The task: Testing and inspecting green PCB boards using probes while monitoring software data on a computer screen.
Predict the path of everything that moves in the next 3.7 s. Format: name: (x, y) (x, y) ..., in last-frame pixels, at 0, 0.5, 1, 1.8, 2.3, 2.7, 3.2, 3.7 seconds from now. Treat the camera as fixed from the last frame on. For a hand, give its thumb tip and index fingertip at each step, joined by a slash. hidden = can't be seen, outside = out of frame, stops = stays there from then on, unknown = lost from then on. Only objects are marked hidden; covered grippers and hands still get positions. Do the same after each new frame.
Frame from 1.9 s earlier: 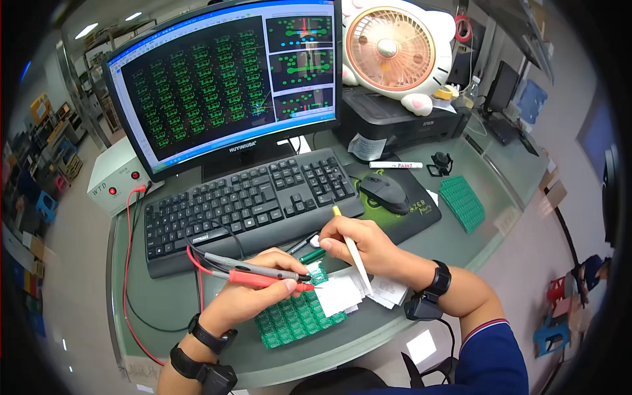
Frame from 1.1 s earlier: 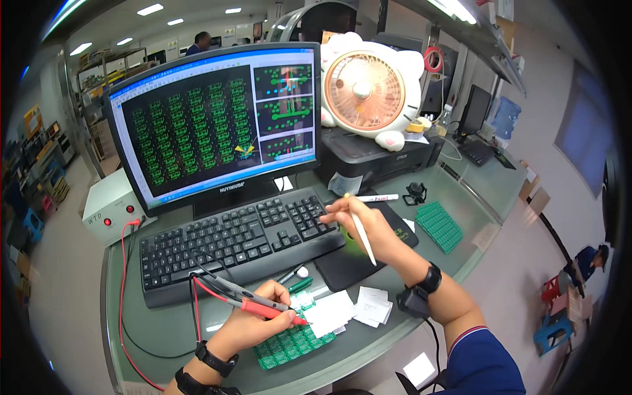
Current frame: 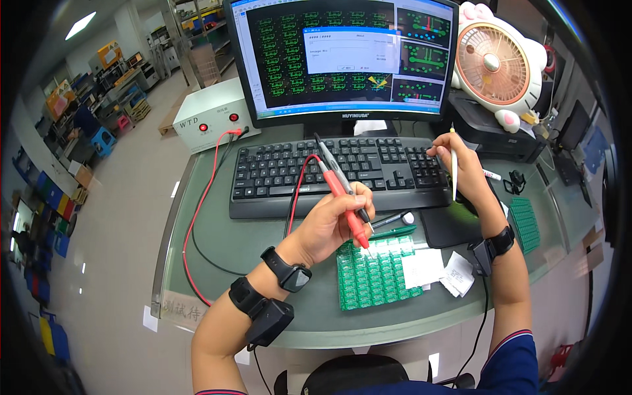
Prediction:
red test probe: (345, 205) (368, 248) (370, 249) (371, 248) (371, 251) (374, 252) (374, 251) (368, 253)
gray test probe: (343, 181) (365, 222) (366, 220) (367, 219) (361, 229) (364, 227) (364, 226) (359, 230)
white craft knife with yellow collar: (454, 168) (438, 168) (443, 168) (443, 157) (408, 165) (385, 163) (409, 153) (445, 183)
left hand: (360, 197)/(364, 205) (392, 257)/(391, 259) (393, 258)/(391, 259) (394, 255)/(390, 258) (396, 262)/(392, 253) (399, 263)/(394, 256) (399, 263)/(395, 255) (394, 262)/(389, 254)
right hand: (437, 150)/(436, 146) (425, 154)/(424, 152) (433, 153)/(434, 157) (432, 148)/(435, 140) (391, 156)/(391, 151) (370, 159)/(372, 152) (392, 144)/(393, 138) (432, 169)/(435, 167)

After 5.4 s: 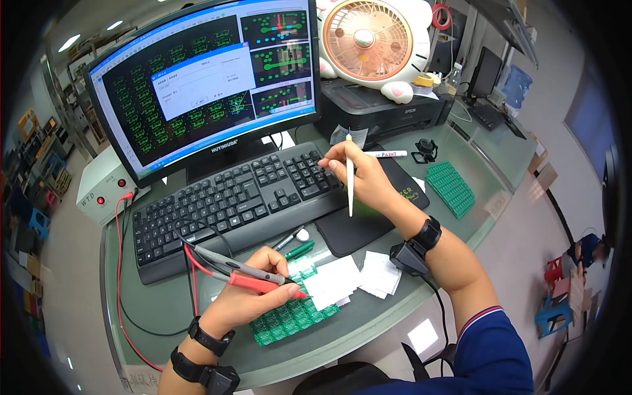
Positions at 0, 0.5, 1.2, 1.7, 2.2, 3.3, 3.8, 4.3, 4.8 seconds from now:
white craft knife with yellow collar: (350, 178) (347, 178) (313, 155) (319, 170) (330, 156) (346, 165) (351, 171) (323, 176) (333, 160)
right hand: (330, 162)/(330, 157) (326, 165)/(325, 164) (301, 142)/(303, 144) (301, 163)/(305, 163) (315, 149)/(316, 140) (328, 154)/(328, 142) (330, 155)/(331, 159) (306, 169)/(309, 166) (318, 150)/(320, 149)

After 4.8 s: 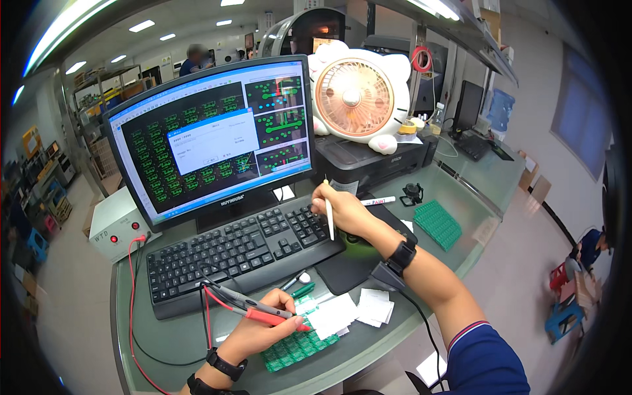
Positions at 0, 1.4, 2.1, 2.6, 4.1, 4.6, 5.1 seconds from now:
red test probe: (274, 320) (271, 323) (271, 324) (273, 323) (278, 319) (272, 316) (198, 308)
gray test probe: (255, 304) (253, 307) (253, 307) (255, 307) (259, 302) (253, 299) (187, 295)
white craft knife with yellow collar: (329, 210) (340, 211) (341, 212) (344, 221) (317, 234) (346, 229) (346, 233)
left hand: (303, 319)/(291, 314) (301, 322)/(289, 316) (303, 324)/(289, 316) (303, 325)/(291, 317) (307, 320)/(297, 314) (300, 313)/(292, 311) (207, 294)/(219, 296)
right hand: (315, 202)/(316, 201) (327, 202)/(326, 193) (327, 203)/(327, 192) (324, 209)/(325, 212) (299, 227)/(301, 224) (332, 219)/(333, 217) (331, 223)/(331, 219)

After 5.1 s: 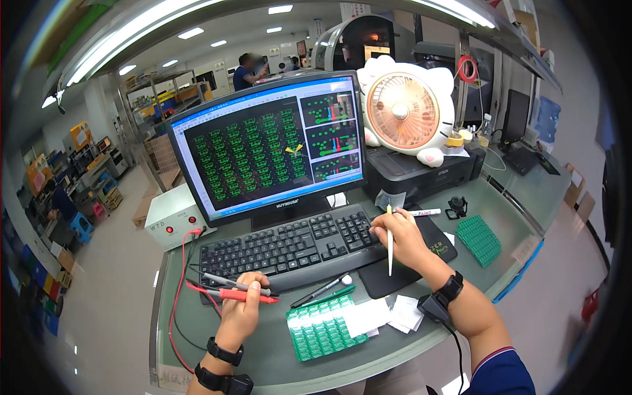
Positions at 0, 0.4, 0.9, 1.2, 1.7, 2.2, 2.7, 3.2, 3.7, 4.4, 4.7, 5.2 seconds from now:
red test probe: (243, 296) (247, 295) (241, 297) (290, 339) (296, 337) (296, 333) (231, 297) (233, 297) (289, 294) (286, 313) stops
gray test probe: (235, 284) (239, 285) (236, 285) (292, 327) (301, 324) (301, 320) (236, 287) (235, 288) (289, 280) (364, 289) (365, 291) (367, 295)
white craft knife with yellow collar: (390, 241) (392, 243) (390, 244) (386, 293) (371, 323) (428, 320) (316, 334) (345, 298) (354, 278) (388, 274) (381, 292) (381, 298)
green PCB panel: (327, 328) (327, 328) (327, 328) (327, 328) (327, 328) (326, 327) (326, 327) (299, 294) (302, 312) (306, 323) stops
white paper slip: (366, 316) (366, 316) (366, 316) (366, 316) (360, 322) (405, 312) (395, 317) stops
left hand: (254, 285)/(265, 288) (256, 285)/(265, 286) (252, 283)/(266, 284) (313, 338)/(334, 334) (316, 336)/(337, 338) (314, 331)/(339, 337) (230, 279)/(262, 286) (232, 280)/(271, 292) (307, 293)/(306, 307) (310, 306)/(304, 321) (308, 310)/(301, 325) (314, 316)/(311, 319)
right hand: (376, 231)/(377, 226) (377, 231)/(376, 227) (373, 235)/(372, 230) (365, 302)/(362, 286) (360, 317)/(352, 319) (409, 336)/(405, 314) (324, 356)/(296, 323) (326, 341)/(289, 287) (320, 288)/(314, 270) (347, 287)/(361, 290) (348, 304)/(360, 297) (350, 308)/(357, 302)

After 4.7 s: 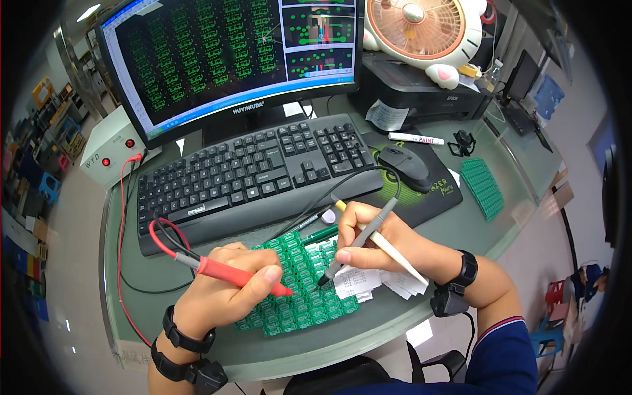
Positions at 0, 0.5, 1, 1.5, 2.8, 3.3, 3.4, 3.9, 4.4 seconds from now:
red test probe: (239, 277) (245, 274) (245, 280) (246, 281) (248, 291) (248, 290) (248, 288) (235, 279) (236, 279)
gray test probe: (359, 240) (362, 246) (363, 247) (363, 247) (365, 242) (358, 229) (331, 230) (224, 242) (230, 247)
white craft knife with yellow collar: (382, 243) (383, 253) (381, 254) (381, 254) (381, 250) (376, 244) (350, 249) (385, 302) (374, 312)
left hand: (276, 271)/(268, 287) (285, 275)/(281, 278) (284, 278)/(269, 270) (285, 280)/(270, 270) (288, 287)/(270, 278) (284, 286)/(280, 259) (286, 284)/(282, 256) (274, 276)/(270, 288) (275, 275)/(271, 287)
right hand: (334, 259)/(350, 248) (338, 265)/(347, 255) (338, 266)/(347, 256) (336, 268)/(349, 254) (338, 260)/(349, 248) (323, 251)/(335, 234) (302, 258)/(306, 235) (337, 302)/(327, 287) (332, 300)/(337, 295)

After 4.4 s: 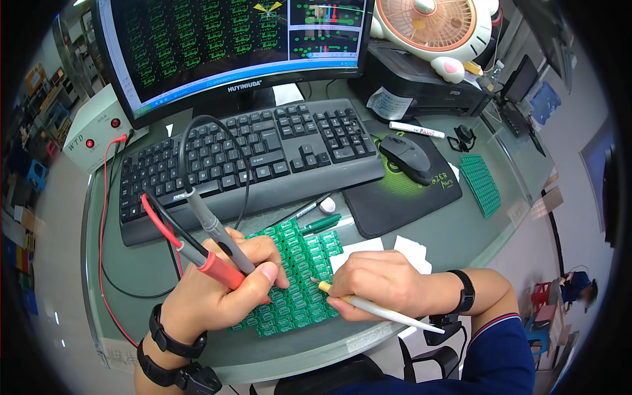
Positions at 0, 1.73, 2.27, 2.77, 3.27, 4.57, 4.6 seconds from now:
red test probe: (227, 275) (235, 272) (238, 266) (224, 258) (218, 257) (230, 269) (230, 269)
gray test probe: (221, 237) (236, 239) (238, 233) (350, 195) (362, 231) (368, 237) (368, 237)
white craft knife with yellow collar: (377, 309) (357, 184) (315, 229) (380, 208) (379, 244) (378, 252) (378, 252)
green PCB panel: (271, 277) (266, 278) (266, 278) (257, 273) (256, 267) stops
left hand: (273, 270)/(266, 283) (274, 263)/(278, 283) (270, 261)/(272, 276) (262, 244)/(259, 266) (259, 244)/(257, 271) (277, 271)/(254, 259) (277, 272)/(254, 259)
right hand: (331, 296)/(338, 292) (333, 166)/(335, 160) (259, 242)/(259, 214) (307, 219)/(339, 204) (328, 268)/(338, 248) (327, 272)/(343, 254) (327, 272)/(343, 254)

